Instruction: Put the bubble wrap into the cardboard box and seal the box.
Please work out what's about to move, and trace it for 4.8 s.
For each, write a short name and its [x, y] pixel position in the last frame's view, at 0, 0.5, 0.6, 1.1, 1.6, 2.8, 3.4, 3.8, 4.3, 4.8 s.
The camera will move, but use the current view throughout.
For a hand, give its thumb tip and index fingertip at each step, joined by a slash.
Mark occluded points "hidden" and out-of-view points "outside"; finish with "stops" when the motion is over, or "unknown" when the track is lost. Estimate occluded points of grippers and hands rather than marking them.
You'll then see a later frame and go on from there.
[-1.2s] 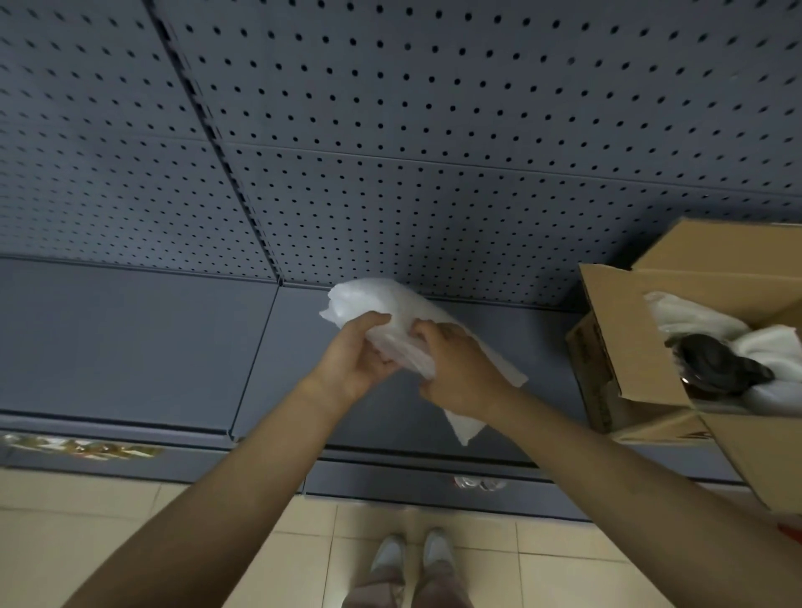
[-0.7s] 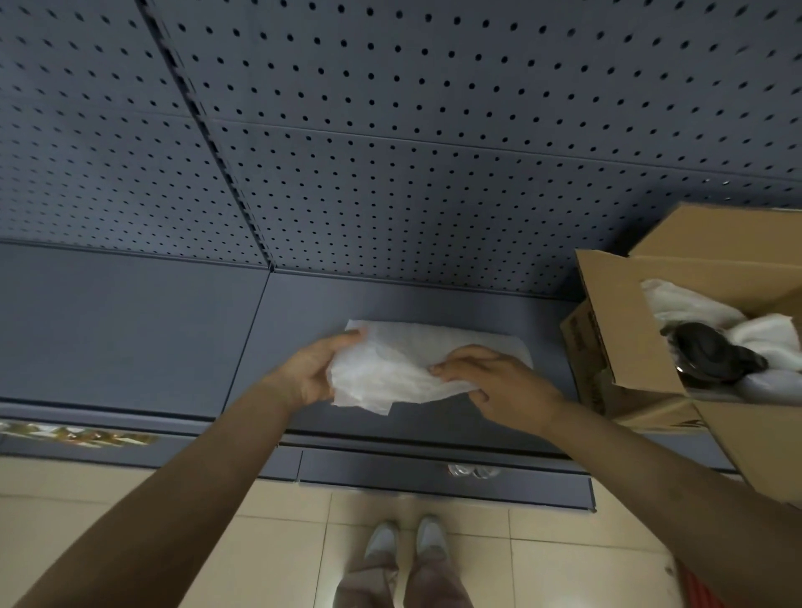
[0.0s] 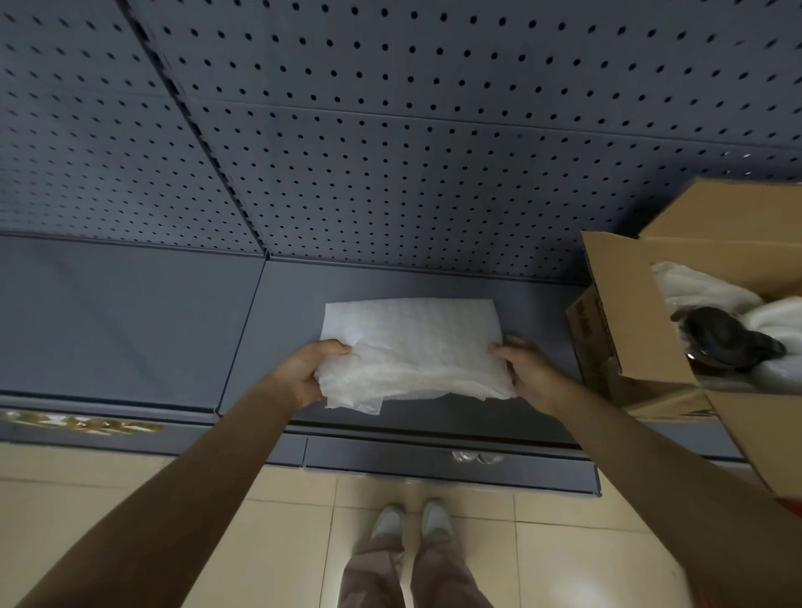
white bubble wrap sheet: [415, 352] [394, 326] [386, 309] [526, 248] outside outside outside [798, 329] [791, 329] [788, 330]
left hand: [354, 352]/[360, 351] [318, 329]/[321, 311] [298, 311]/[304, 292] [392, 221]/[354, 156] [708, 272]/[707, 204] [696, 328]/[682, 253] [733, 356]/[717, 256] [713, 363]/[698, 269] [697, 366]/[697, 270] [694, 369]/[697, 271]
right hand: [487, 346]/[483, 342] [488, 325]/[480, 293] [486, 307]/[480, 274] [669, 250]/[653, 210] outside outside outside outside/[785, 278] outside/[781, 279] outside/[781, 281]

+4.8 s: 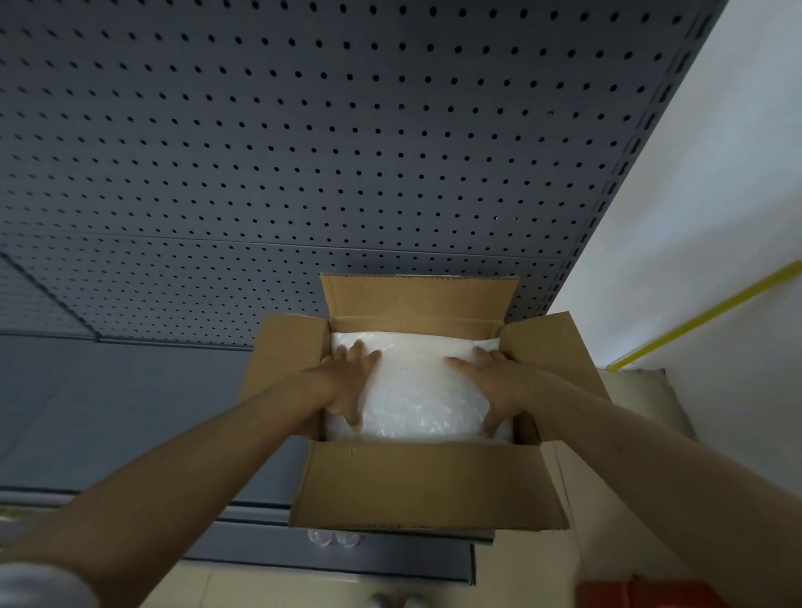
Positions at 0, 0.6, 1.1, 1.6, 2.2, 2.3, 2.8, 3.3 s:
brown cardboard box: [420, 411] [420, 411] [421, 404] [423, 405] [423, 408] [423, 407] [423, 398] [420, 392]
left hand: [358, 425]/[378, 343] [365, 417]/[371, 354] [309, 367]/[277, 331] [411, 402]/[381, 399] [377, 545]/[409, 420] [381, 533]/[409, 422] [379, 383]/[369, 388] [368, 395]/[366, 331]
right hand: [479, 435]/[447, 349] [485, 420]/[464, 360] [527, 358]/[554, 327] [474, 385]/[496, 402] [467, 420]/[468, 388] [471, 409]/[469, 380] [471, 406]/[476, 388] [476, 390]/[448, 362]

